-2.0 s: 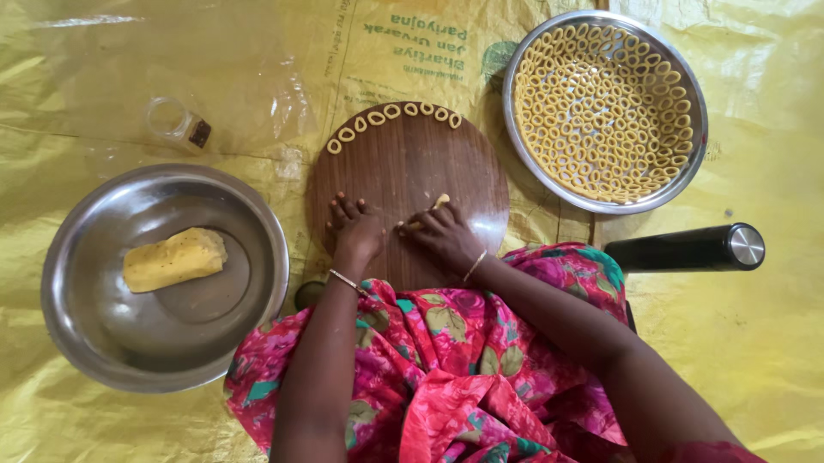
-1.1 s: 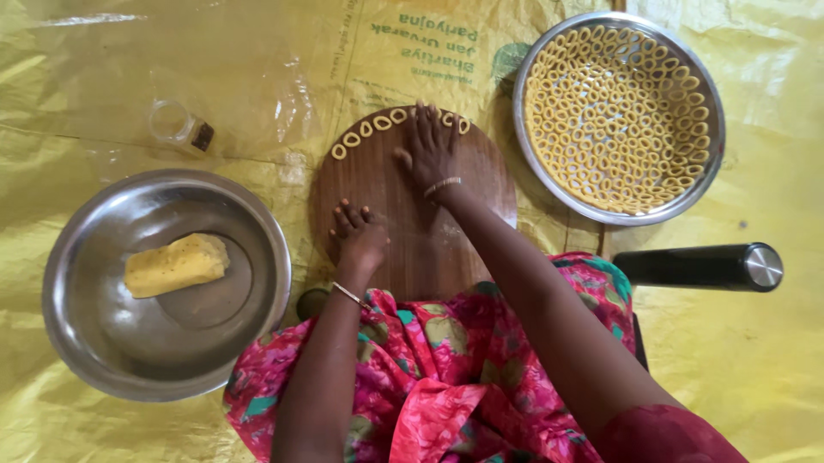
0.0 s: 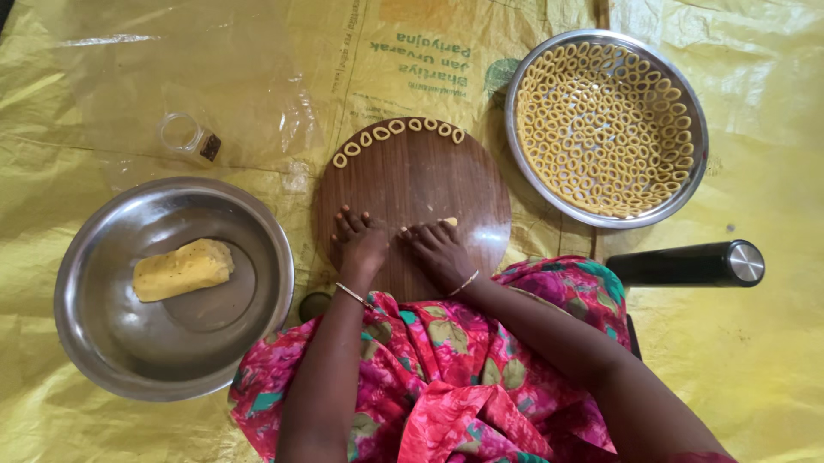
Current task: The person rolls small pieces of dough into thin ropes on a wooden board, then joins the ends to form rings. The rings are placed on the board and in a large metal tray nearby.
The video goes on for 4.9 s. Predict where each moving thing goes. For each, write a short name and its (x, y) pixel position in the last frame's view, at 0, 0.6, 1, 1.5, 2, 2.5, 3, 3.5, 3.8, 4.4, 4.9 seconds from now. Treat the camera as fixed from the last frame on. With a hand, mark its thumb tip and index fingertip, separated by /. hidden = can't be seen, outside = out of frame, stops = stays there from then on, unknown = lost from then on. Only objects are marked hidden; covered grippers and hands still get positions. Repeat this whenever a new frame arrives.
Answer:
small piece of yellow dough: (440, 224) hidden hidden hidden (444, 222) (437, 210) (440, 209) (444, 208) (446, 207) (454, 226) (452, 227)
right hand: (414, 254)/(403, 228) (403, 215)/(411, 178) (393, 217)/(382, 185) (393, 179)/(400, 142) (422, 264)/(403, 240) (438, 233)/(443, 201) (403, 208)/(411, 169) (399, 160)/(406, 124) (401, 229)/(401, 195) (455, 235)/(452, 198) (409, 204)/(417, 166)

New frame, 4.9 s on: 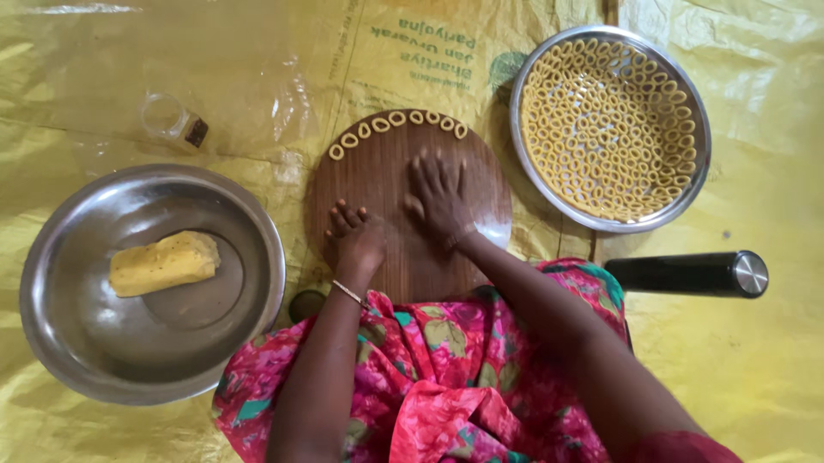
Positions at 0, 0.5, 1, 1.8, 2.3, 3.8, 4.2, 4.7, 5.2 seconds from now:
small piece of yellow dough: (452, 226) (450, 227) (447, 228) (422, 212) (407, 203) hidden hidden hidden hidden
right hand: (407, 199)/(417, 160) (388, 177)/(386, 139) (419, 272)/(403, 250) (385, 153)/(396, 114) (402, 218)/(403, 179) (423, 253)/(433, 212) (403, 142)/(415, 105) (418, 232)/(411, 213) (422, 194)/(431, 156)

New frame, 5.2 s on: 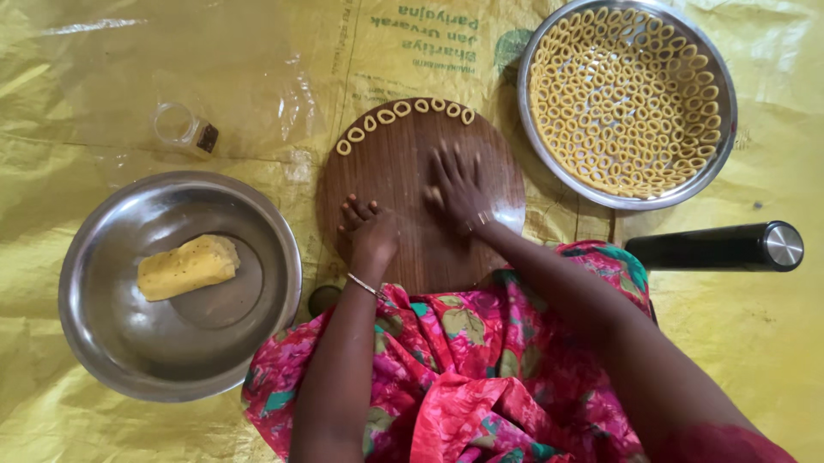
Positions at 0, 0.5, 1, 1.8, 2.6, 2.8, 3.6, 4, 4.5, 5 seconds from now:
small piece of yellow dough: hidden (453, 221) (454, 185) hidden hidden (459, 176) (448, 198) (429, 174) (457, 165) hidden
right hand: (430, 191)/(438, 153) (431, 268)/(435, 224) (397, 186)/(413, 148) (430, 173)/(434, 132) (404, 151)/(417, 111) (400, 185)/(416, 142) (448, 222)/(458, 184) (416, 180)/(432, 138) (402, 170)/(413, 128) (419, 228)/(413, 204)

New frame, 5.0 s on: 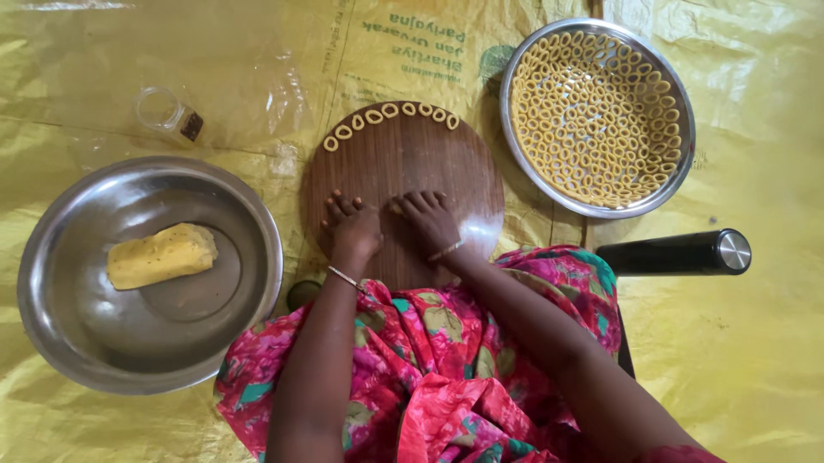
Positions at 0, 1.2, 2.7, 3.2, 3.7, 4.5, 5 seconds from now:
small piece of yellow dough: hidden hidden hidden (434, 189) (430, 187) (424, 184) (434, 208)
right hand: (403, 224)/(398, 201) (415, 218)/(404, 205) (382, 156)/(398, 116) (445, 188)/(436, 171) (414, 152)/(427, 114) (412, 194)/(432, 151) (415, 260)/(426, 209)

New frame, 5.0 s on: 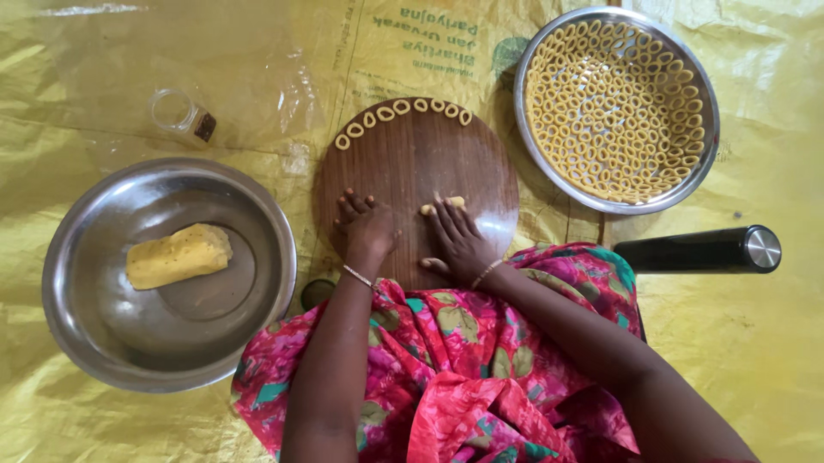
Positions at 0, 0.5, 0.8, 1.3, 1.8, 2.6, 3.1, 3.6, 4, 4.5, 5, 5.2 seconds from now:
small piece of yellow dough: (443, 206) (444, 193) (430, 183) (439, 207) (428, 182) (447, 194) (437, 169) (439, 197) (431, 188) (416, 173) (430, 216) (419, 191)
left hand: (398, 233)/(370, 197) (368, 210)/(348, 200) (374, 212)/(357, 201) (371, 210)/(356, 210) (363, 211)/(353, 205) (366, 210)/(353, 203) (372, 211)/(357, 203) (371, 211)/(361, 205) (376, 214)/(359, 207) (361, 196)/(353, 188) (369, 197)/(356, 185) (371, 201)/(355, 192)
right hand: (424, 259)/(435, 207) (399, 240)/(416, 189) (396, 203)/(410, 155) (432, 250)/(442, 203) (408, 192)/(429, 140) (443, 227)/(458, 171) (397, 189)/(414, 134) (406, 246)/(413, 191) (386, 233)/(392, 182) (361, 187)/(366, 142) (425, 254)/(435, 206) (404, 204)/(418, 153)

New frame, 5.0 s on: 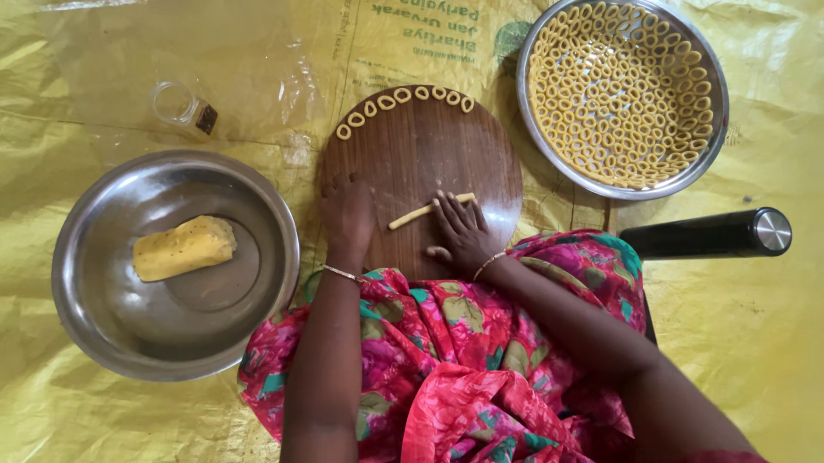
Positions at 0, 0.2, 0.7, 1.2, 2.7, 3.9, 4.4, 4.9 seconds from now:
small piece of yellow dough: (431, 208) (419, 184) (438, 207) (431, 176) (434, 167) (438, 191) (435, 193) (428, 162)
left hand: (370, 190)/(356, 179) (372, 195)/(356, 186) (374, 198)/(358, 186) (367, 194)/(357, 190) (370, 190)/(360, 188) (375, 187)/(361, 183) (387, 184)/(364, 188) (387, 175)/(355, 178)
right hand: (427, 247)/(436, 198) (406, 197)/(418, 146) (444, 247)/(457, 195) (430, 189)/(445, 138) (408, 186)/(423, 135) (394, 251)/(399, 195) (388, 256)/(389, 205) (370, 174)/(359, 140)

